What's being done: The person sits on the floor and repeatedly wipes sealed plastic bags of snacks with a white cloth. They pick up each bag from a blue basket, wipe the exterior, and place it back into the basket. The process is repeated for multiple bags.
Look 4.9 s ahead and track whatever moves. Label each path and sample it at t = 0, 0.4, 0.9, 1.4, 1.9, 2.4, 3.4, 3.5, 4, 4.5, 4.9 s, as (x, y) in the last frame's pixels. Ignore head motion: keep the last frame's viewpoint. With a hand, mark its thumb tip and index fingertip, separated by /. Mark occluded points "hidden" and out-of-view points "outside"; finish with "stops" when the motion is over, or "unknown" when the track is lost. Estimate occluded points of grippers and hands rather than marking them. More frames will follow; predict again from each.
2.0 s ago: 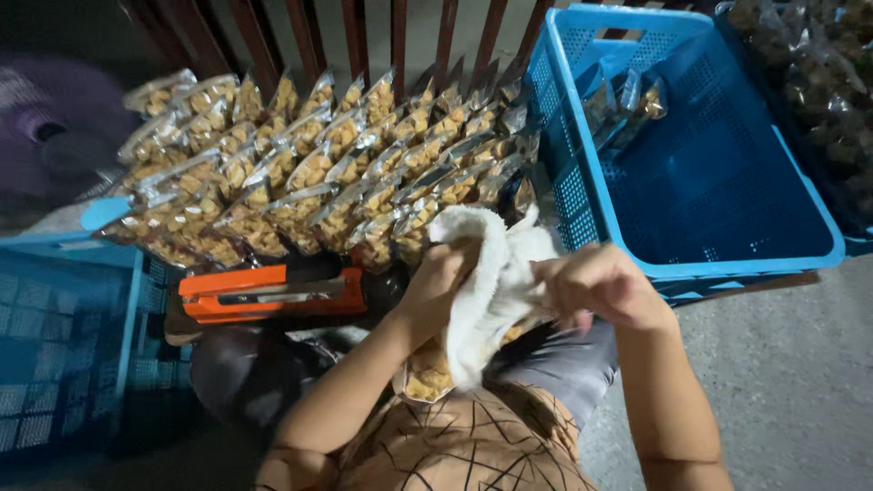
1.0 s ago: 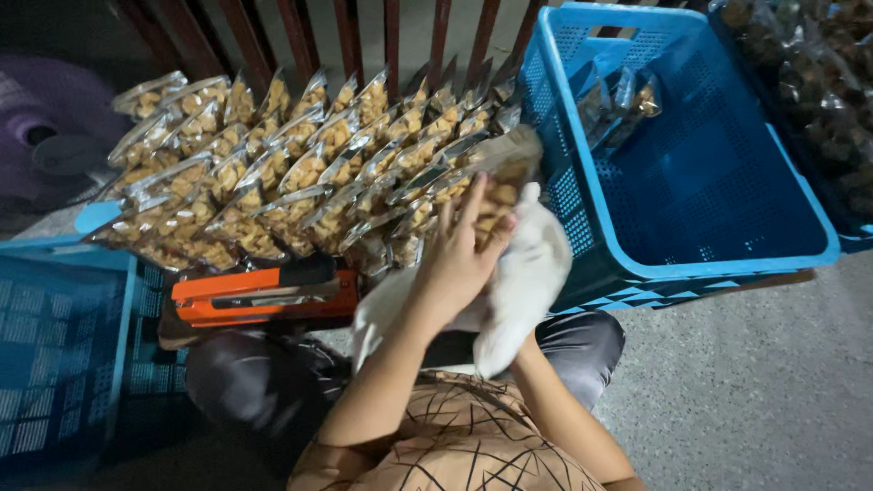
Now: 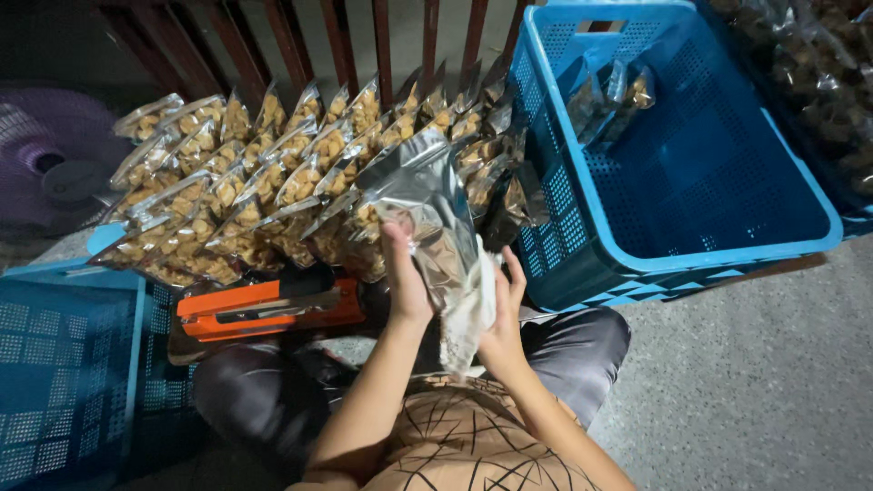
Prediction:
white cloth: (471, 311) (512, 325) (521, 291) (501, 306) (533, 285) (683, 180) (729, 198) (713, 217) (499, 368) (493, 343) (470, 338)
clear bag of yellow snacks: (430, 225) (471, 224) (503, 267) (511, 229) (492, 219) stops
clear bag of yellow snacks: (584, 104) (584, 104) (584, 104) (584, 104) (584, 104) (609, 110) (679, 129) (691, 172) (517, 320) (482, 306) (465, 297)
left hand: (387, 232)/(409, 205) (425, 239)/(401, 210) (519, 288)/(513, 260) (494, 255)/(501, 235) (542, 290)/(538, 251) (703, 90)/(709, 79) (662, 106)/(659, 97) (683, 139)/(691, 128) (521, 310)/(535, 295) (462, 298)/(476, 281) (444, 257)/(442, 263)
right hand: (457, 312)/(490, 264) (516, 321)/(521, 289) (499, 290)/(534, 245) (503, 292)/(489, 287) (535, 284)/(526, 266) (714, 203)/(695, 177) (782, 178)/(770, 132) (755, 210)/(762, 156) (536, 310)/(551, 295) (545, 292)/(538, 282) (523, 292)/(508, 280)

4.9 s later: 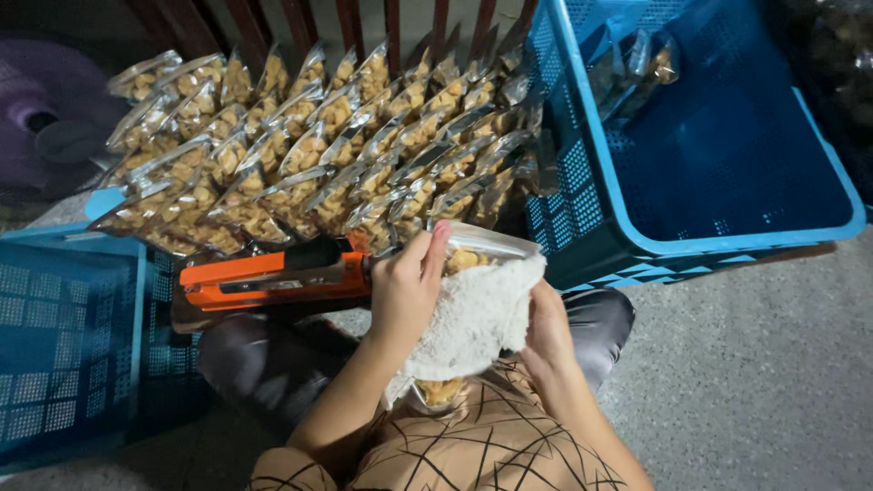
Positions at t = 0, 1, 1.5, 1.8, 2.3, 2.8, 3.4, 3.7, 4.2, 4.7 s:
white cloth: (467, 321) (546, 279) (589, 331) (717, 272) (499, 303) (517, 307) (514, 309) (522, 304) (505, 324) (529, 309)
clear bag of yellow snacks: (464, 280) (444, 336) (462, 316) (460, 320) (450, 338) (461, 351) (473, 323) (480, 299) (463, 317) (485, 261)
left hand: (443, 239)/(441, 245) (468, 247)/(469, 251) (473, 230)/(465, 250) (483, 246)/(471, 239) (487, 257)/(475, 241) (482, 278)/(489, 250) (479, 270)/(501, 243) (483, 256)/(488, 244) (491, 259)/(497, 254) (453, 174)/(462, 177)
right hand: (523, 276)/(508, 264) (639, 245)/(642, 235) (634, 268)/(631, 264) (769, 230)/(730, 231) (514, 285)/(519, 249) (535, 285)/(512, 258) (516, 291)/(517, 261) (533, 274)/(546, 251) (503, 278)/(500, 248) (503, 276)/(494, 259)

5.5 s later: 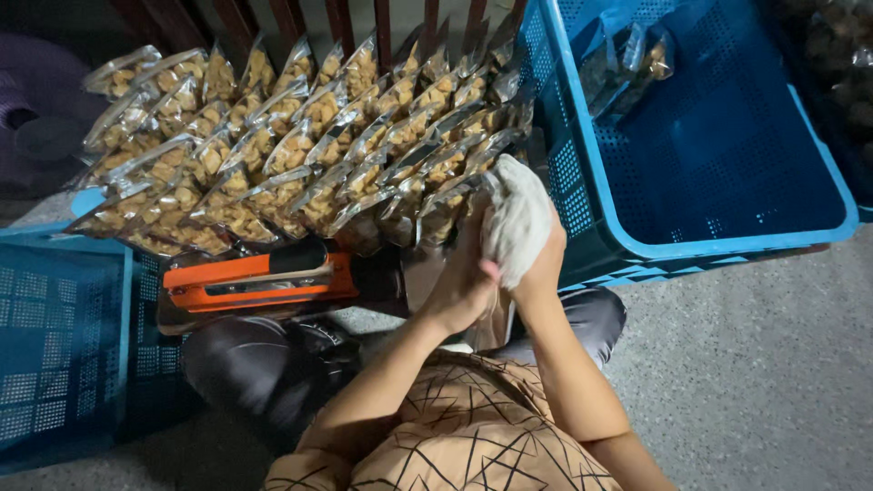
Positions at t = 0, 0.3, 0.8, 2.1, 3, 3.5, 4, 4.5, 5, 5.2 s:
white cloth: (517, 221) (483, 274) (531, 309) (494, 318) (524, 266) (662, 265) (661, 166) (724, 122) (692, 220) (516, 312)
clear bag of yellow snacks: (480, 252) (460, 208) (473, 240) (513, 221) (532, 188) stops
clear bag of yellow snacks: (600, 71) (600, 71) (600, 71) (600, 71) (600, 71) (600, 71) (609, 96) (608, 69) (572, 166) (505, 253)
left hand: (485, 262)/(483, 198) (460, 218)/(454, 193) (422, 204)/(418, 191) (515, 207)/(500, 182) (544, 287)/(540, 246) (641, 211)/(637, 199) (638, 67)/(620, 59) (643, 9)/(635, 28) (723, 227)/(721, 199) (562, 261)/(548, 222)
right hand: (482, 228)/(510, 179) (462, 271)/(491, 230) (502, 278)/(508, 253) (507, 304)/(513, 277) (529, 281)/(529, 261) (727, 252)/(677, 229) (732, 144)/(724, 160) (817, 98)/(771, 83) (673, 208)/(701, 170) (578, 249)/(578, 220)

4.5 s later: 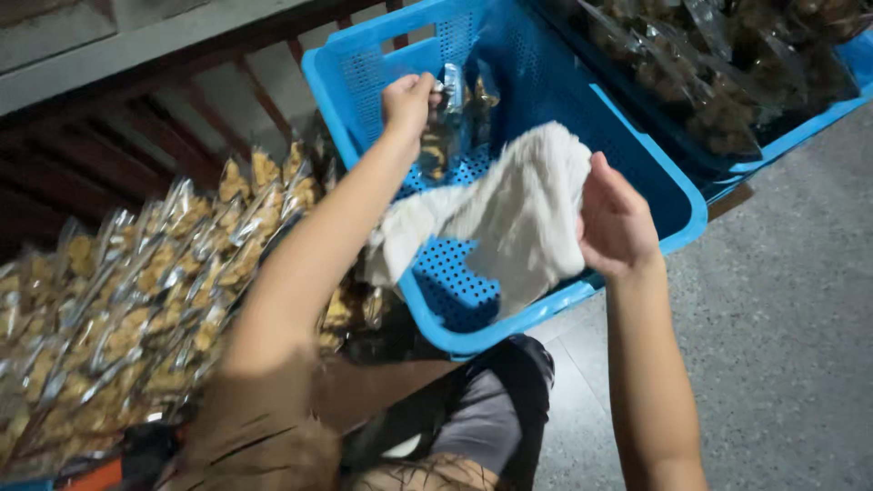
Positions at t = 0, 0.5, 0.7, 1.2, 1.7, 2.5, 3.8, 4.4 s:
white cloth: (518, 211) (390, 485) outside (388, 456) (300, 485) (336, 469) (413, 348) (317, 402)
clear bag of yellow snacks: (434, 139) outside outside outside outside outside (344, 404) (292, 476)
left hand: (436, 76)/(439, 94) outside outside (241, 485)/(252, 467) (307, 488)/(299, 449) (269, 469)/(295, 450) (275, 362)/(263, 336) outside/(271, 408)
right hand: (599, 165)/(550, 154) (364, 472)/(375, 421) (356, 461)/(353, 418) (389, 429)/(380, 409) outside/(319, 471) (358, 474)/(360, 455) (391, 425)/(384, 387) (298, 446)/(318, 349)

